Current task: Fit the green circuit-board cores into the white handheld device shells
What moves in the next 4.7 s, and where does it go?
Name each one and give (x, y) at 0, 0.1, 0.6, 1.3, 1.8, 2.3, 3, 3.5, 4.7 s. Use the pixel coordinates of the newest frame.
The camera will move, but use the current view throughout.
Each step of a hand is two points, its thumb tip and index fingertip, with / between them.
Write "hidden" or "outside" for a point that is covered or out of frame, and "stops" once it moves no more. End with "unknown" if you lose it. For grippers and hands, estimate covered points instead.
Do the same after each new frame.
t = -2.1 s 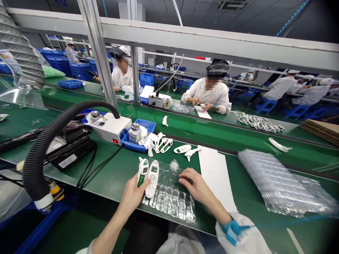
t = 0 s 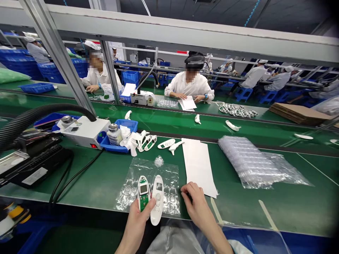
white device body with green circuit board: (144, 195) (132, 198) (131, 200) (144, 207) (143, 210) (97, 228) outside outside outside
white front shell with buttons: (157, 200) (148, 201) (147, 203) (158, 211) (157, 214) (114, 223) (42, 240) outside (114, 242)
small clear display lens: hidden hidden (174, 192) (161, 193) (158, 197) (113, 207) (35, 232) outside (111, 224)
left hand: (155, 197)/(155, 195) (144, 198)/(144, 194) (145, 201)/(144, 202) (156, 207)/(155, 208) (153, 210)/(153, 208) unknown
right hand: (184, 191)/(181, 196) (179, 188)/(178, 192) (177, 189)/(178, 196) (163, 192)/(166, 200) (160, 197)/(166, 199) (107, 222)/(107, 225) (35, 227)/(37, 242) (12, 244)/outside (120, 228)/outside

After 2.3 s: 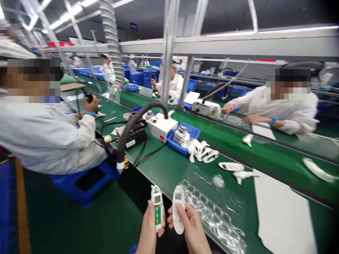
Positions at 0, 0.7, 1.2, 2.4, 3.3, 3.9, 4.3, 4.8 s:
white device body with green circuit board: (162, 205) (132, 190) (121, 194) (146, 222) (173, 223) outside (196, 241) (190, 232)
white front shell with buttons: (179, 210) (142, 187) (131, 190) (168, 225) (177, 226) outside (200, 244) (191, 235)
small clear display lens: (179, 195) (129, 178) (118, 181) (180, 209) hidden hidden hidden hidden
right hand: (176, 205)/(170, 206) (131, 175)/(127, 184) (121, 177)/(117, 187) (189, 218)/(172, 229) (189, 247)/(181, 227) outside (288, 214)/(277, 209) (276, 206)/(273, 208)

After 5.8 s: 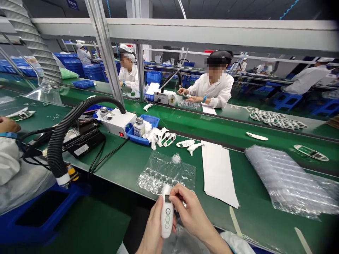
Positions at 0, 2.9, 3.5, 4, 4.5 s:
white device body with green circuit board: (166, 212) (166, 115) stops
white front shell with buttons: (167, 212) (165, 115) stops
white device body with green circuit board: (311, 152) (311, 152) (253, 125) (228, 113) (163, 187)
right hand: (172, 194)/(173, 204) (212, 136)/(212, 134) (238, 131)/(242, 129) (228, 125)/(229, 124) (175, 201)/(177, 206)

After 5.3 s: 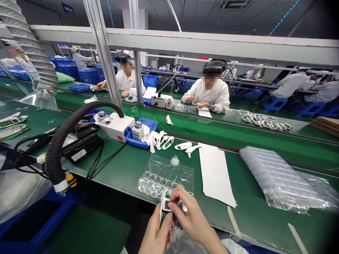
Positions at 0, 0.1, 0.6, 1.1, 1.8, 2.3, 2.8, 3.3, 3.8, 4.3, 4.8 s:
white device body with green circuit board: (165, 209) (164, 209) (165, 209) (159, 210) (157, 204) (150, 200) (150, 203) (156, 210) (158, 214) (157, 215) (148, 220)
white front shell with buttons: (183, 146) (183, 146) (183, 146) (183, 146) (183, 146) (179, 147) (165, 195) (167, 208) (170, 213) (171, 214) (162, 216)
small clear display lens: hidden hidden hidden hidden hidden hidden hidden (182, 187) (179, 195) (172, 197) (161, 200)
left hand: (173, 210)/(173, 205) (172, 211)/(172, 204) (172, 213)/(171, 203) (164, 212)/(164, 207) (164, 202)/(165, 212) (159, 197)/(159, 196) (161, 200)/(159, 199) (167, 210)/(165, 213) (171, 214)/(168, 218) (172, 215)/(168, 219) (161, 219)/(157, 224)
right hand: (172, 201)/(172, 205) (172, 201)/(172, 206) (174, 200)/(174, 208) (167, 228)/(166, 240) (182, 159)/(181, 160) (178, 145)/(177, 146) (167, 178)/(165, 170) (184, 185)/(184, 189) (183, 191)/(184, 200) (175, 194)/(175, 201) (160, 203)/(167, 204)

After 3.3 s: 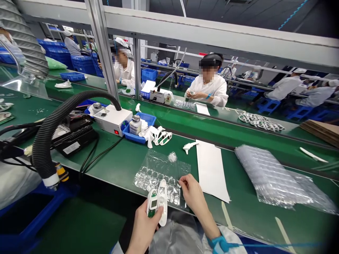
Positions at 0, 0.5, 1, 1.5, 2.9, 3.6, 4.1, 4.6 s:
white device body with green circuit board: (152, 205) (154, 209) (154, 210) (143, 215) (41, 224) (60, 242) (76, 243) (83, 245)
white front shell with buttons: (163, 202) (168, 208) (168, 209) (156, 214) (42, 218) (68, 230) (86, 249) (94, 246)
small clear display lens: (179, 183) (176, 191) (169, 193) (158, 195) (54, 204) (81, 209) (104, 216) (111, 214)
left hand: (163, 205)/(161, 207) (167, 209)/(164, 213) (169, 210)/(164, 214) (157, 215)/(154, 219) (31, 211)/(58, 212) (50, 228)/(74, 225) (67, 229)/(86, 218) (84, 227)/(95, 220)
right hand: (181, 181)/(180, 185) (180, 187)/(181, 195) (172, 190)/(172, 197) (157, 199)/(164, 199) (61, 195)/(60, 211) (89, 205)/(80, 222) (112, 222)/(96, 237) (118, 225)/(103, 234)

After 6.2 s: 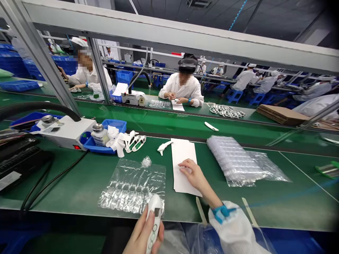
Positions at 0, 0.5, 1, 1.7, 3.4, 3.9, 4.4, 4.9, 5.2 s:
white device body with green circuit board: (151, 224) (145, 216) (142, 215) (138, 219) (137, 218) (154, 120) stops
white front shell with buttons: (154, 224) (146, 215) (142, 215) (138, 219) (136, 219) (152, 120) stops
white device body with green circuit board: (164, 147) (164, 147) (164, 147) (164, 147) (164, 147) (164, 147) (159, 147) (131, 213) (135, 215)
left hand: (154, 209)/(164, 221) (148, 200)/(157, 209) (141, 196)/(154, 209) (138, 200)/(151, 212) (140, 212)/(140, 200) unknown
right hand: (179, 170)/(176, 170) (181, 166)/(180, 169) (170, 180)/(172, 186) (148, 199)/(149, 207) (144, 200)/(140, 200) (162, 129)/(162, 128) (163, 149)/(161, 151) (137, 215)/(132, 211) (135, 206)/(137, 211)

